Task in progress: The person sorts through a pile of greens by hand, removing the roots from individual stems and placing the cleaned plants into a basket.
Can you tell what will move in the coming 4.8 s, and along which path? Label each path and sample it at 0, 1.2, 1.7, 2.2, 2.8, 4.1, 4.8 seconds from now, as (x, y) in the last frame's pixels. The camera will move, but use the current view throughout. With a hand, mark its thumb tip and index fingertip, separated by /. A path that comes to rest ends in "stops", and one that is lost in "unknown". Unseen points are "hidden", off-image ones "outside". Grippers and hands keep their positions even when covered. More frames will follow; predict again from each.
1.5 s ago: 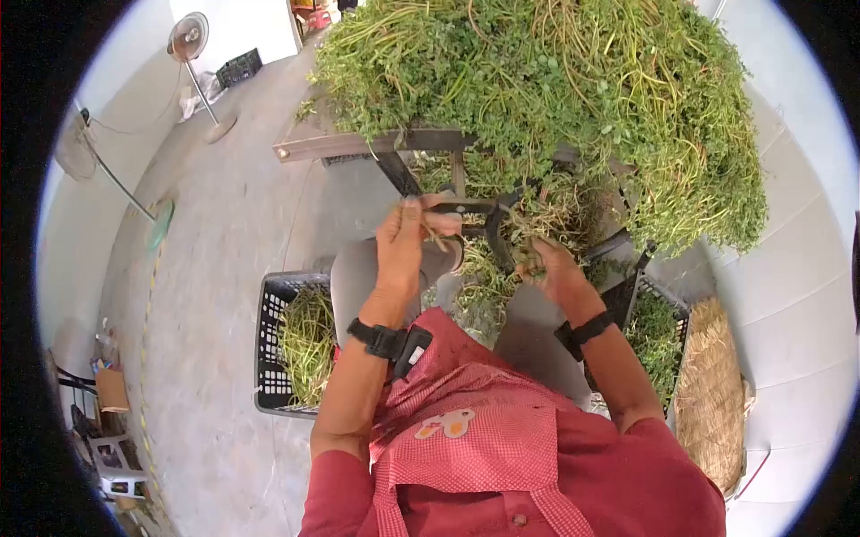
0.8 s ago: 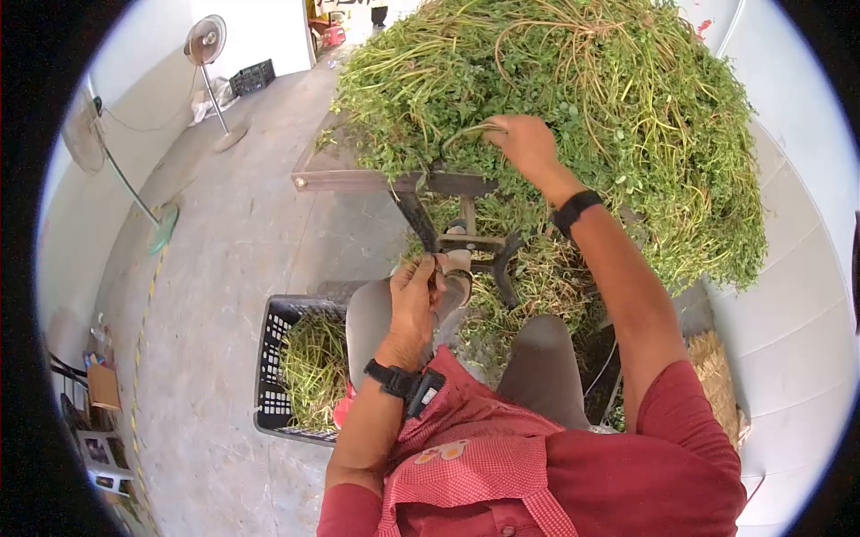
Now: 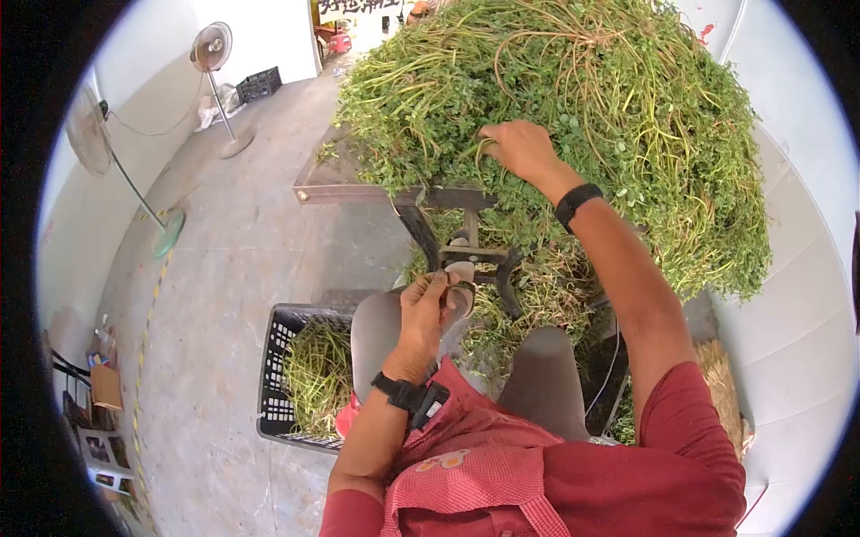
leafy green stem: (480, 148) (486, 301) (467, 359) (476, 351) (485, 336) (489, 349) (495, 337)
left hand: (442, 273)/(454, 279) (493, 325)/(503, 332) (444, 302)/(471, 308) (467, 308)/(483, 318) (476, 314)/(488, 322) (469, 313)/(476, 326) (479, 310)/(485, 319)
right hand: (494, 146)/(486, 136) (523, 278)/(512, 283) (505, 324)/(493, 332) (482, 350)/(476, 349) (497, 335)/(497, 343) (501, 359)/(493, 360) (508, 352)/(512, 350)

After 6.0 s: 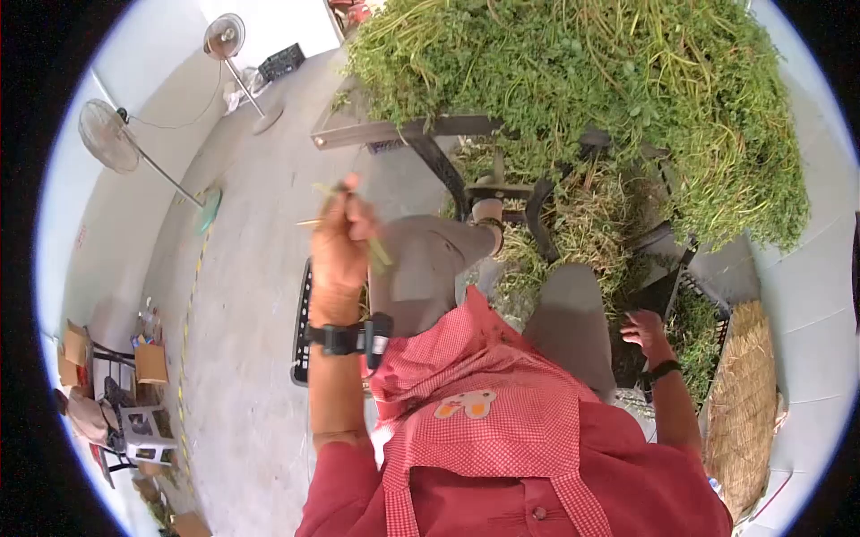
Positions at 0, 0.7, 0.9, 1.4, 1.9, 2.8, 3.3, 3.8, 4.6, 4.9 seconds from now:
straight leafy green stalk: hidden hidden hidden hidden (402, 27) (454, 75) (474, 161) (473, 179) (470, 181) (477, 179)
left hand: (341, 194)/(360, 182) (407, 127)/(407, 115) (498, 105)/(505, 97) (468, 154)/(478, 158) (466, 156)/(475, 157) (452, 141)/(448, 124) (480, 156)/(489, 148) (472, 157)/(489, 172) (462, 149)/(481, 154) (471, 150)/(488, 161)
right hand: (645, 322)/(640, 323) (569, 94)/(572, 103) (529, 60)/(537, 61) (432, 39)/(432, 17) (413, 21)/(430, 16) (526, 95)/(531, 85) (508, 131)/(501, 106) (487, 151)/(481, 144) (484, 168)/(478, 184) (488, 181)/(482, 186)

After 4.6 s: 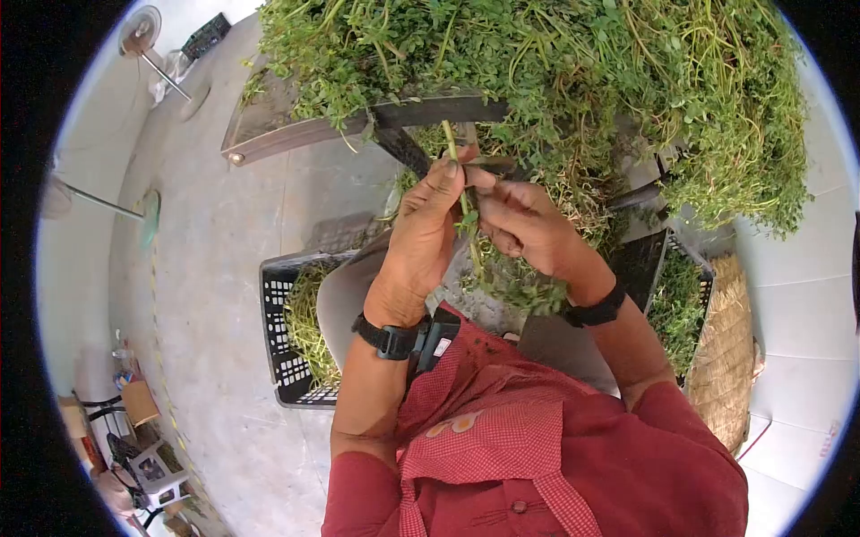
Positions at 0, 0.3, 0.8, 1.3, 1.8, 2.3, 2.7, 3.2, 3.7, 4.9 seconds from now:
straight leafy green stalk: (468, 215) (476, 208) (471, 214) (486, 219) (473, 216) (469, 228) (476, 232) (470, 236) (475, 241) (482, 238)
left hand: (454, 169)/(481, 172) (468, 169)/(493, 181) (466, 167)/(491, 178) (484, 174)/(501, 177) (464, 164)/(482, 171) (448, 162)/(475, 170) (459, 163)/(484, 171) (470, 171)/(485, 178) (470, 169)/(482, 175) (492, 178)/(509, 187)
right hand: (487, 194)/(477, 211) (491, 206)/(479, 209) (505, 192)/(494, 204) (498, 199)/(492, 204) (492, 236)/(484, 242) (505, 226)/(496, 230) (487, 250)/(483, 256) (517, 226)/(505, 222) (501, 275)/(486, 273) (508, 271)/(489, 270)

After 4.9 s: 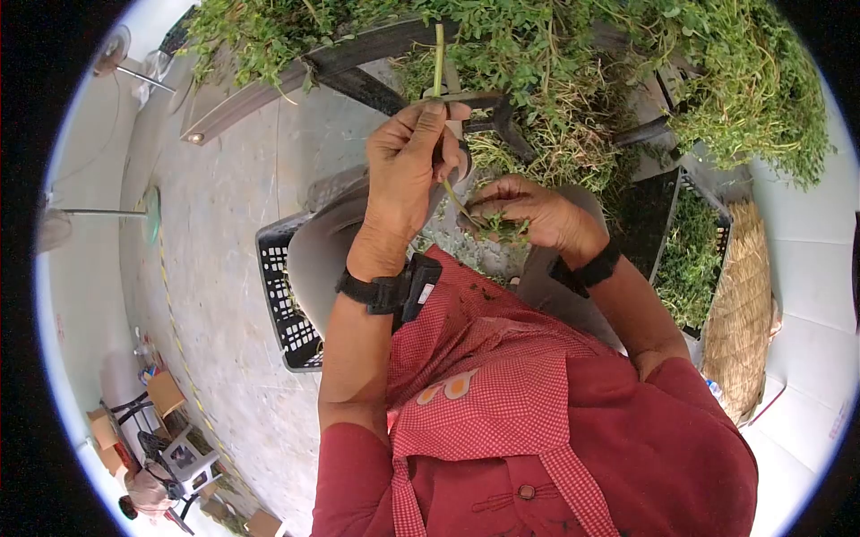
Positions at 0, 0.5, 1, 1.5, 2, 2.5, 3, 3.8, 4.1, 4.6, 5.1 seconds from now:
straight leafy green stalk: (445, 175) (470, 126) (486, 154) (500, 167) (498, 157) (509, 160) (495, 153) hidden hidden hidden hidden
left hand: (439, 103)/(465, 113) (478, 121)/(497, 133) (483, 133)/(506, 138) (501, 146)/(519, 148) (506, 157)/(514, 153) (515, 168)/(527, 175) (484, 169)/(488, 158) (260, 189)/(248, 161) (416, 169)/(419, 150) (409, 175)/(408, 169) (440, 185)/(438, 182)
right hand: (484, 211)/(466, 211) (492, 174)/(485, 175) (687, 195)/(688, 186) (556, 193)/(552, 177) (507, 195)/(514, 190) (556, 157)/(535, 160) (620, 147)/(624, 162) unknown

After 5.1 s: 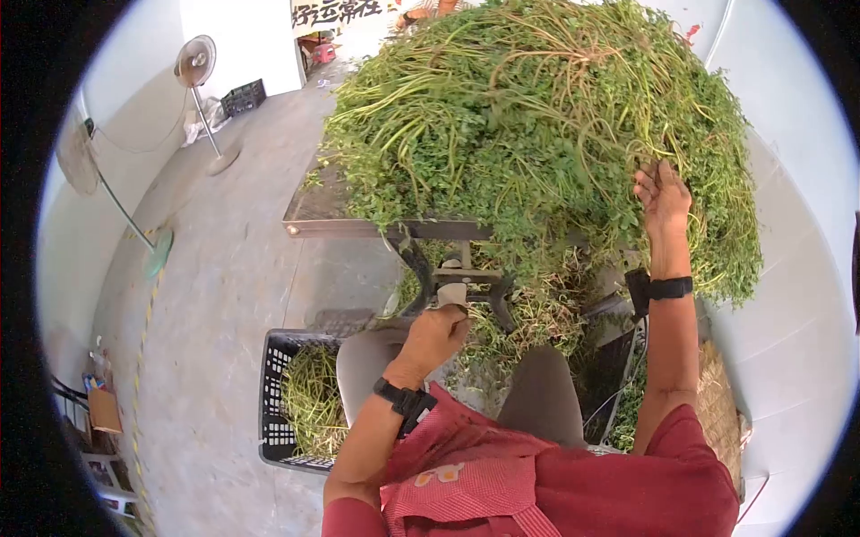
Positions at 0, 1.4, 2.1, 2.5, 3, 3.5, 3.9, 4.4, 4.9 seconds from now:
curved branching green stalk: (611, 150) (531, 386) (516, 395) (510, 389) (518, 378) (524, 378) (520, 379) (522, 376) (509, 388)
left hand: (467, 326)/(465, 324) (532, 366)/(547, 371) (528, 385)/(541, 376) (500, 365)/(508, 371) (513, 373)/(502, 370) (520, 382)/(518, 378) (503, 364)/(499, 366) (528, 383)/(538, 381) (499, 364)/(499, 369)
right hand: (662, 161)/(650, 162) (610, 316)/(595, 315) (568, 326)/(549, 320) (572, 334)/(560, 331) (588, 324)/(580, 326) (597, 319)/(587, 318) (607, 322)/(592, 320) (600, 313)/(589, 309) (485, 471)/(476, 468)

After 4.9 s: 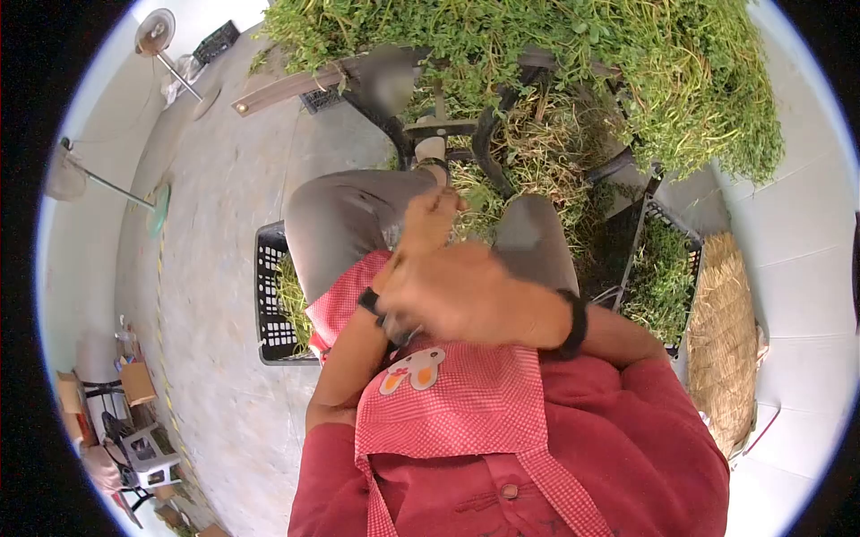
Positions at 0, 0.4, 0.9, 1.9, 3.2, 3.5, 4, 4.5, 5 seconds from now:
curved branching green stalk: (454, 209) (395, 232) (400, 235) (400, 226) (422, 221) (401, 217) (415, 221) (410, 237) (426, 248)
left hand: (453, 191)/(457, 201) (349, 167)/(367, 166) (355, 166)/(375, 167) (358, 171)/(369, 195) (398, 179)/(415, 205) (360, 177)/(383, 191) (380, 177)/(407, 192) (351, 177)/(360, 196) (361, 171)/(368, 190)
right hand: (413, 311)/(399, 305) (584, 123)/(577, 126) (599, 120)/(598, 116) (410, 223)/(412, 203) (436, 211)/(444, 205) (464, 185)/(466, 206) (403, 219)/(404, 218) (613, 219)/(615, 211) (478, 228)/(466, 209)

